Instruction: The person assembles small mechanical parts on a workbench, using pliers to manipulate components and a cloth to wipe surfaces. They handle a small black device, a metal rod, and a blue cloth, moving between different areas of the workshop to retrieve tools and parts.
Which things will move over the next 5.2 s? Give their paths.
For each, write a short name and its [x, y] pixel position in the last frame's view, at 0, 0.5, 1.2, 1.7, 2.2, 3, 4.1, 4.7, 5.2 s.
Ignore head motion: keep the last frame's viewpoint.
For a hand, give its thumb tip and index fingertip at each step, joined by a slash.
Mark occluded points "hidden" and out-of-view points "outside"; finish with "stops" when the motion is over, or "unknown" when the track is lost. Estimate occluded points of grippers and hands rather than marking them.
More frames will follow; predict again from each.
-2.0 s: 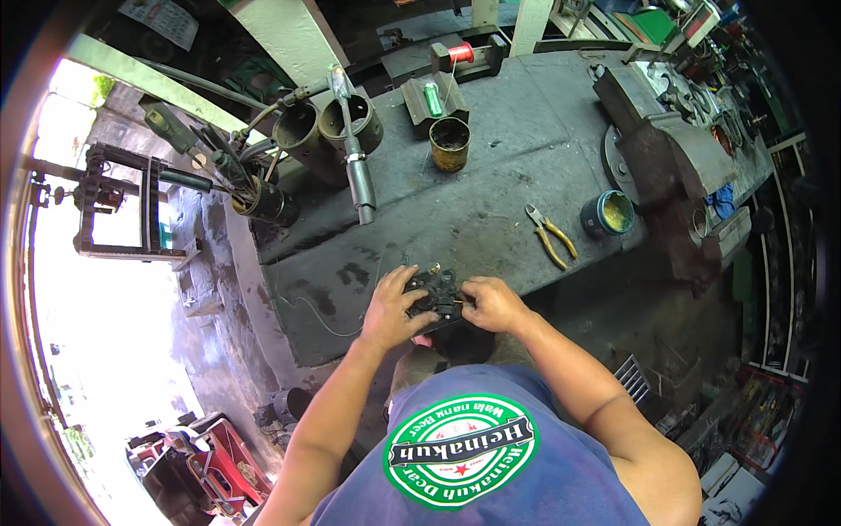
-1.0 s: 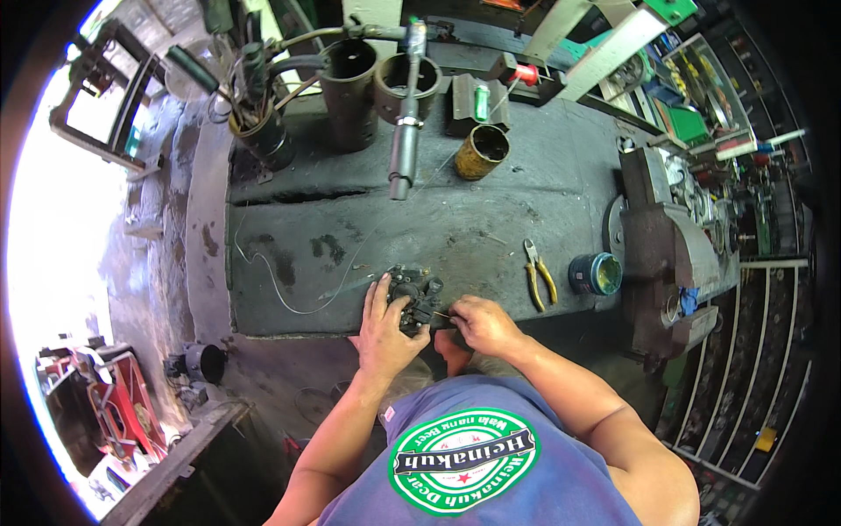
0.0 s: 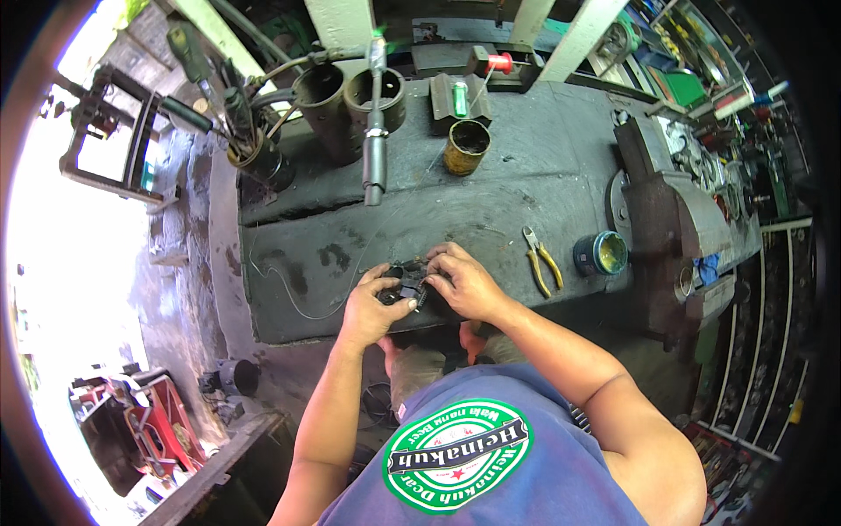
black alternator regulator assembly: [407, 284] [416, 290] [430, 288] [439, 285] [443, 283] [440, 270] [436, 256] [438, 262] [429, 293]
left hand: [409, 306]/[396, 282] [408, 304]/[407, 279] [419, 307]/[422, 284] [426, 304]/[425, 274] [434, 305]/[431, 274] [435, 298]/[425, 266] [454, 300]/[407, 243] [440, 336]/[404, 285] [422, 343]/[405, 307]
right hand: [430, 280]/[432, 272] [430, 293]/[432, 284] [446, 289]/[449, 286] [454, 289]/[455, 283] [465, 284]/[462, 282] [458, 274]/[454, 271] [467, 311]/[464, 242] [478, 281]/[467, 238] [446, 327]/[445, 279]

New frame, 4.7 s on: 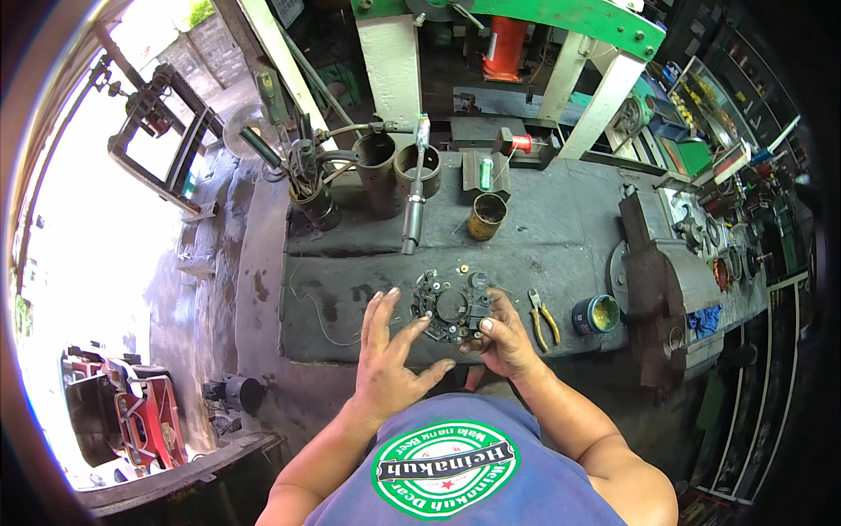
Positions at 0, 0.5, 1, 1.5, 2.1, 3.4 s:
black alternator regulator assembly: [452, 306] [442, 328] [447, 368] [437, 370] [421, 364] [398, 350]
left hand: [446, 364]/[423, 318] [431, 368]/[422, 335] [433, 392]/[444, 358] [411, 392]/[434, 357] [421, 390]/[416, 347] [412, 363]/[396, 333]
right hand: [482, 324]/[478, 290] [453, 359]/[456, 320] [458, 389]/[443, 354] [454, 389]/[429, 360] [440, 377]/[416, 350] [430, 361]/[409, 334]

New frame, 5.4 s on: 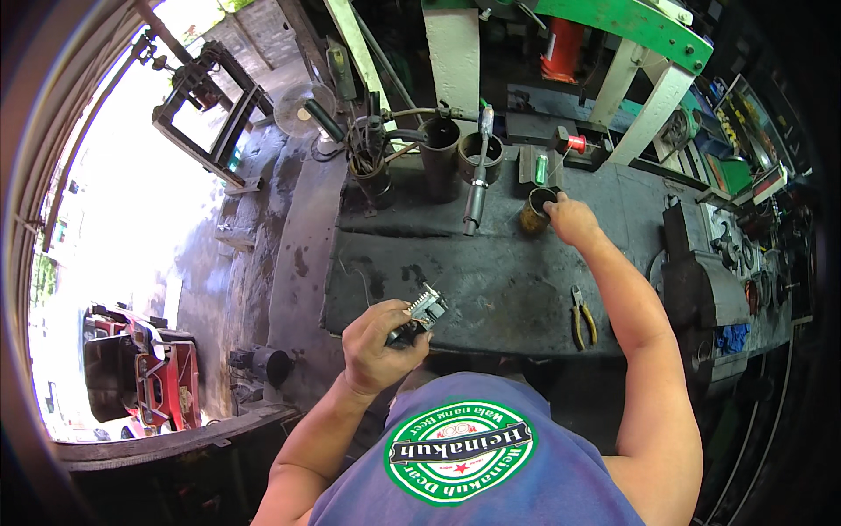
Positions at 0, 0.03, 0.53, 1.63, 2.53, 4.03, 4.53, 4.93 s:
black alternator regulator assembly: [417, 316] [416, 315] [430, 303] [435, 302] [359, 335] [327, 327] [316, 336] [311, 330]
long soldering iron with black handle: [481, 171] [481, 171] [481, 171] [481, 171] [581, 189] [387, 228] [371, 220] [372, 219]
left hand: [423, 331]/[406, 315] [424, 330]/[406, 313] [434, 317]/[422, 299] [439, 316]/[425, 298] [368, 343]/[347, 332] [334, 338]/[315, 325] [323, 344]/[304, 333] [319, 339]/[300, 327]
right hand: [555, 216]/[552, 210] [555, 217]/[551, 210] [483, 347]/[445, 313] [483, 337]/[459, 303] [598, 227]/[607, 224] [435, 248]/[429, 224] [413, 229]/[409, 213] [413, 228]/[409, 211]

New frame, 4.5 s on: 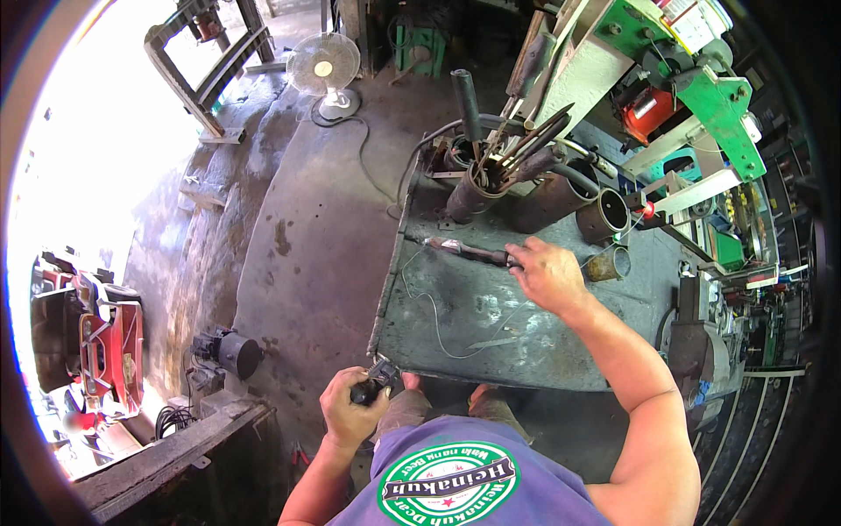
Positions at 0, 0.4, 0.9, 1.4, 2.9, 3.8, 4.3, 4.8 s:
black alternator regulator assembly: [377, 381] [372, 374] [371, 374] [375, 374] [636, 358] stops
long soldering iron with black handle: [478, 254] [478, 251] [477, 252] [473, 252] [742, 408] [749, 406] [742, 408] [742, 412]
left hand: [383, 390]/[364, 378] [380, 384]/[360, 371] [380, 384]/[358, 372] [384, 384]/[362, 371] [625, 369]/[640, 354] stops
right hand: [514, 271]/[511, 251] [514, 270]/[511, 248] [514, 270]/[510, 249] [509, 271]/[504, 249] [715, 433]/[729, 411] [732, 420]/[736, 413] [731, 429]/[734, 414] [735, 436]/[743, 421]

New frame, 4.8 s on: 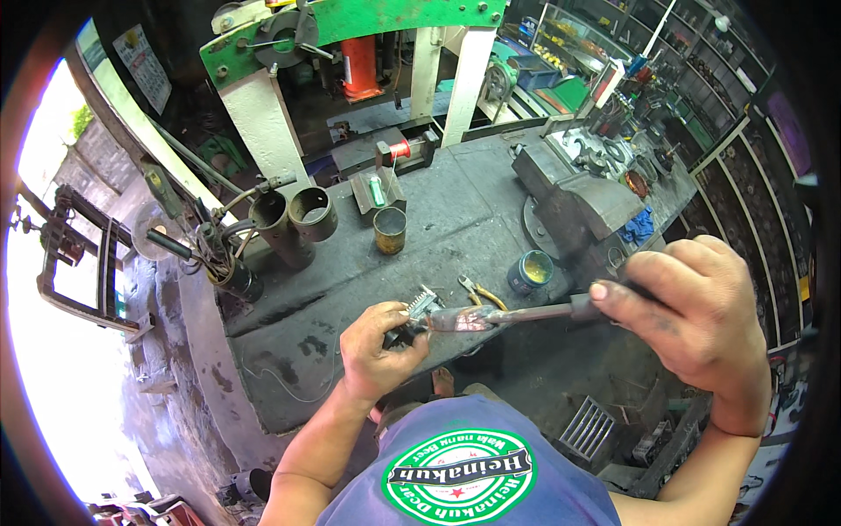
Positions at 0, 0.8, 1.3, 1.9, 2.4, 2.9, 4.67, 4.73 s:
black alternator regulator assembly: [413, 320] [409, 307] [372, 318] [297, 350] [278, 369] [296, 383] [379, 372] [379, 373]
long soldering iron with black handle: [532, 313] [554, 298] [512, 245] [368, 267] [323, 230] stops
yellow-handled pliers: [478, 292] [478, 292] [478, 292] [478, 292] [478, 292] [478, 292] [462, 336] [460, 334]
left hand: [421, 335]/[403, 317] [418, 321]/[396, 301] [384, 328]/[356, 312] [314, 360]/[281, 351] [302, 376]/[255, 373] [325, 392]/[271, 388] [387, 386]/[369, 364] [385, 389]/[367, 362]
right hand: [624, 317]/[611, 293] [629, 317]/[624, 284] [557, 290]/[552, 269] [406, 287]/[400, 296] [334, 234]/[329, 247] [390, 275]/[388, 267] [480, 357]/[477, 336] [473, 355]/[469, 334]

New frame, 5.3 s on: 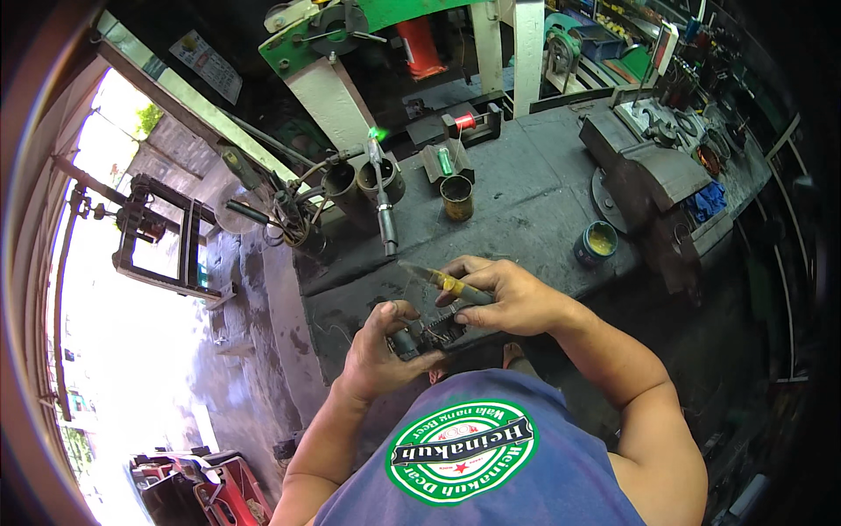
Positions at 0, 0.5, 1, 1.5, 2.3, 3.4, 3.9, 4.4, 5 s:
black alternator regulator assembly: [427, 331] [424, 321] [435, 322] [438, 331] [527, 325] [472, 302] [415, 325] [420, 330] [423, 325]
yellow-handled pliers: [447, 283] [450, 281] [464, 289] [476, 306] [583, 316] [528, 268] [479, 314] [477, 316] [486, 311]
left hand: [438, 356]/[386, 296] [421, 317]/[400, 299] [422, 332]/[417, 311] [427, 339]/[423, 326] [288, 182]/[288, 175] [484, 332]/[463, 287] [415, 349]/[405, 306] [417, 354]/[412, 310] [420, 349]/[420, 308]
right hand: [459, 323]/[437, 305] [449, 318]/[439, 302] [458, 325]/[453, 309] [472, 331]/[466, 316] [545, 341]/[551, 333] [507, 306]/[500, 297] [508, 337]/[506, 314] stops

